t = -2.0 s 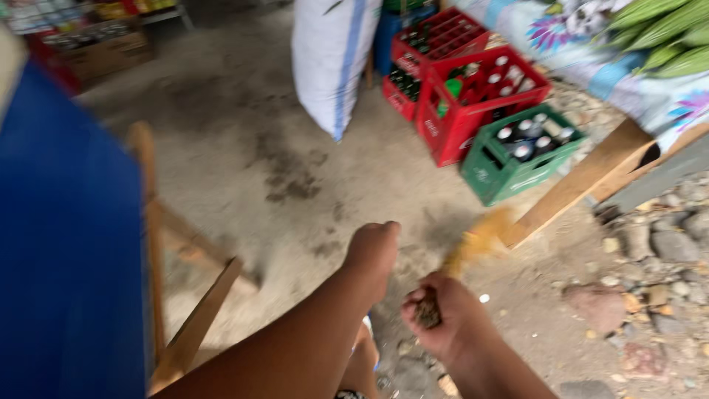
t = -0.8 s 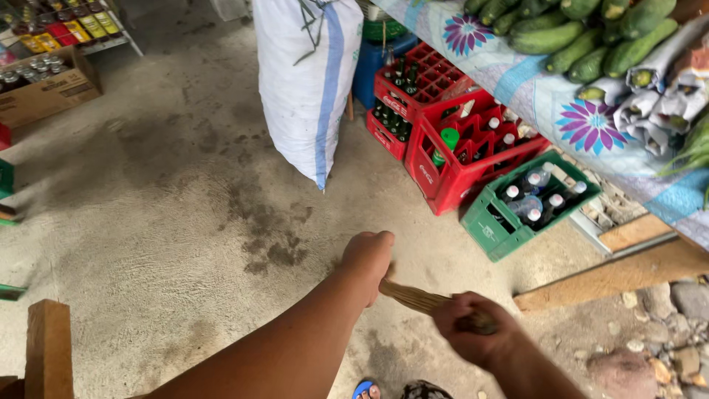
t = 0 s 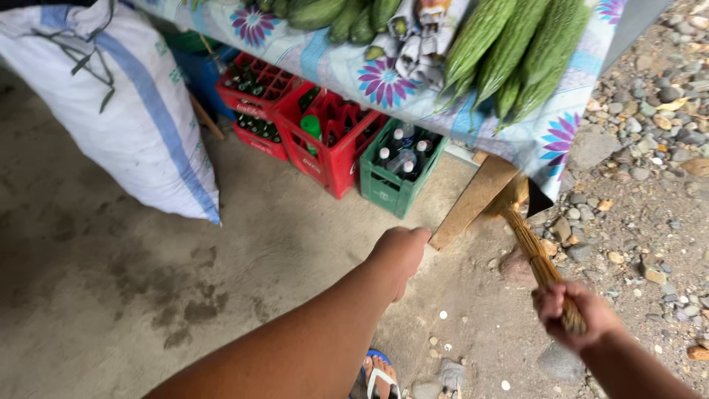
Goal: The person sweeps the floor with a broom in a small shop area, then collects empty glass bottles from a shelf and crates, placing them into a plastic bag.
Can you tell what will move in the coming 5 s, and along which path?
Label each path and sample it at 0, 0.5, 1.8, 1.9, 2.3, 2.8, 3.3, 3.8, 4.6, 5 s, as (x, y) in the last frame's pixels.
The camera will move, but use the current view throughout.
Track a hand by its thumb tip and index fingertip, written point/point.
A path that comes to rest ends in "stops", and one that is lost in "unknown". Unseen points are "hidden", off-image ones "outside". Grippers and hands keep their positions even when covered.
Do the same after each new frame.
straw broom: (523, 233) (489, 265) (416, 218) (405, 201) (438, 237) (576, 218) (538, 207) (540, 190) (523, 192) (529, 205)
left hand: (426, 232)/(424, 252) (415, 234)/(413, 250) (336, 203)/(336, 215) (356, 194)/(351, 209) (421, 197)/(419, 211) (518, 210)/(503, 220) (529, 200)/(517, 215) (532, 186)/(520, 206) (520, 181)/(514, 192) (504, 178)/(494, 187)
right hand: (554, 284)/(536, 286) (477, 307)/(481, 312) (388, 240)/(391, 243) (381, 262)/(385, 262) (436, 258)/(440, 260) (607, 279)/(589, 279) (557, 213)/(545, 214) (558, 204)/(538, 215) (553, 197)/(535, 209) (549, 229)/(540, 231)

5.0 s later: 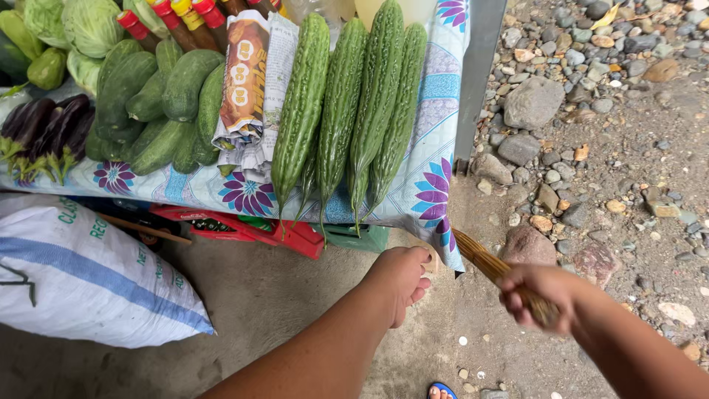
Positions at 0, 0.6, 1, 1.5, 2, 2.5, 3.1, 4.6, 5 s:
straw broom: (474, 253) (469, 292) (259, 394) (356, 344) (161, 395) (226, 365) outside (75, 294) outside
left hand: (426, 253)/(425, 258) (398, 283)/(402, 284) (262, 322)/(271, 323) (127, 374)/(142, 370) (119, 357)/(122, 369) (105, 356)/(112, 360) outside (27, 262)/(23, 271) (11, 287)/(20, 294)
right hand: (503, 281)/(498, 277) (484, 320)/(489, 323) outside (359, 330)/(361, 331) (173, 390)/(172, 397) (231, 358)/(226, 352) (9, 337)/(11, 338) (70, 304)/(70, 309) outside/(4, 316)

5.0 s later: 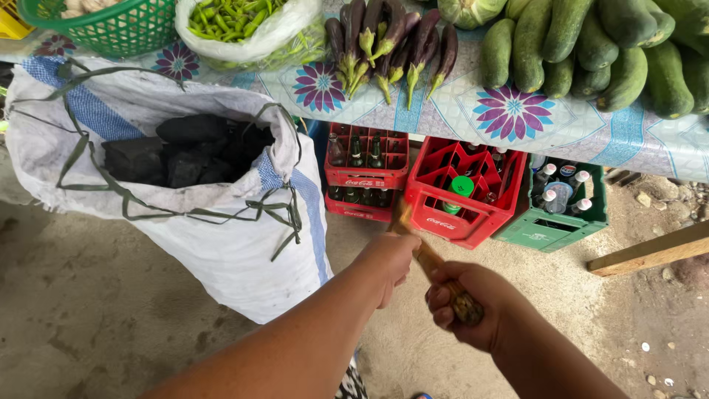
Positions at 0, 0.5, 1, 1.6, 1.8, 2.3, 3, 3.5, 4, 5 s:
straw broom: (421, 250) (382, 241) (341, 273) (436, 321) (458, 345) (550, 361) (650, 391) outside outside outside
left hand: (416, 241)/(416, 251) (367, 236)/(367, 246) (362, 238)/(360, 251) (465, 281)/(457, 291) (514, 305)/(508, 314) (607, 338)/(596, 349) (648, 376)/(633, 384) (672, 397)/(657, 398) outside outside
right hand: (439, 274)/(438, 275) (399, 272)/(401, 275) (348, 290)/(350, 293) (431, 379)/(434, 392) (484, 372)/(488, 378) outside outside outside outside outside

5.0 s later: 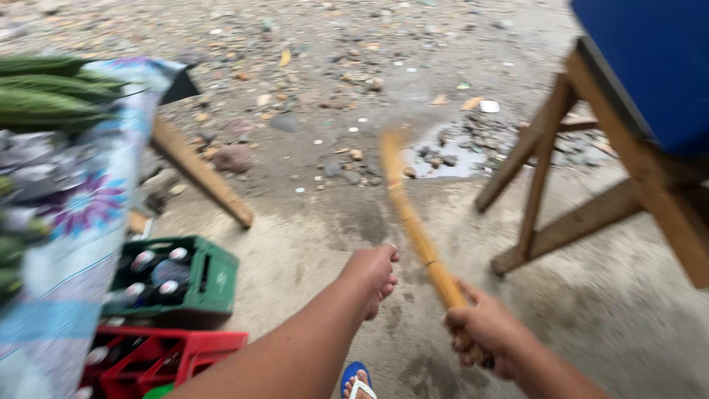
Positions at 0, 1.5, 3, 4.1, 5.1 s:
straw broom: (412, 224) outside hidden hidden hidden
left hand: (395, 250)/(399, 261) outside unknown
right hand: (456, 324)/(462, 290) outside unknown

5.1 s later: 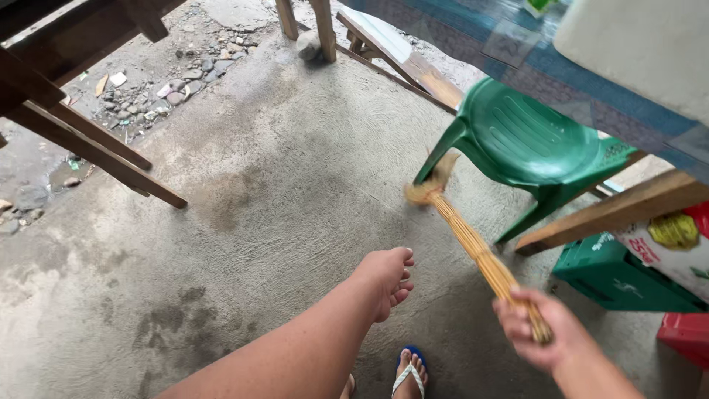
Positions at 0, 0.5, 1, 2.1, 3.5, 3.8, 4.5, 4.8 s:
straw broom: (456, 224) (359, 225) (197, 154) (244, 124) (210, 114) (274, 72) (198, 93) (345, 56)
left hand: (409, 251)/(414, 264) (279, 167)/(286, 176) (199, 144)/(202, 153) (217, 79)/(221, 88) (206, 86)/(208, 93) (210, 85)/(213, 94) (213, 76)/(215, 84) (220, 91)/(223, 100)
right hand: (516, 297)/(506, 310) (382, 193)/(384, 193) (215, 185)/(217, 194) (264, 115)/(269, 118) (245, 110)/(249, 114) (299, 62)/(299, 69) (230, 84)/(234, 90) (324, 50)/(329, 53)

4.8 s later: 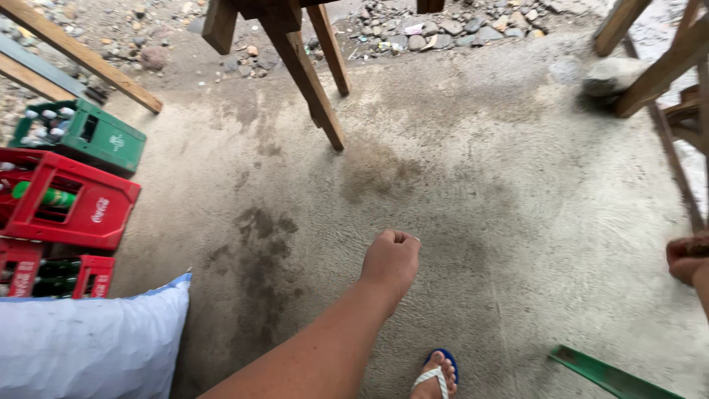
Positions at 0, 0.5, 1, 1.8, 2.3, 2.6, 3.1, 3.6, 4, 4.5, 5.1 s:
straw broom: (698, 248) (501, 256) (466, 242) (481, 98) (507, 112) (619, 173) (697, 326) (428, 264) outside outside outside
left hand: (415, 239)/(412, 241) (432, 264)/(428, 263) (393, 245)/(390, 245) (376, 137)/(372, 141) (375, 137)/(374, 143) (401, 145)/(398, 150) (412, 189)/(407, 194) (340, 258)/(349, 265) (189, 366)/(226, 380) outside outside
right hand: (660, 206)/(664, 215) (607, 312)/(592, 314) (470, 315)/(484, 307) (459, 141)/(469, 139) (521, 131)/(514, 130) (528, 176)/(525, 181) (619, 283)/(620, 285) (533, 289)/(516, 288) outside outside outside

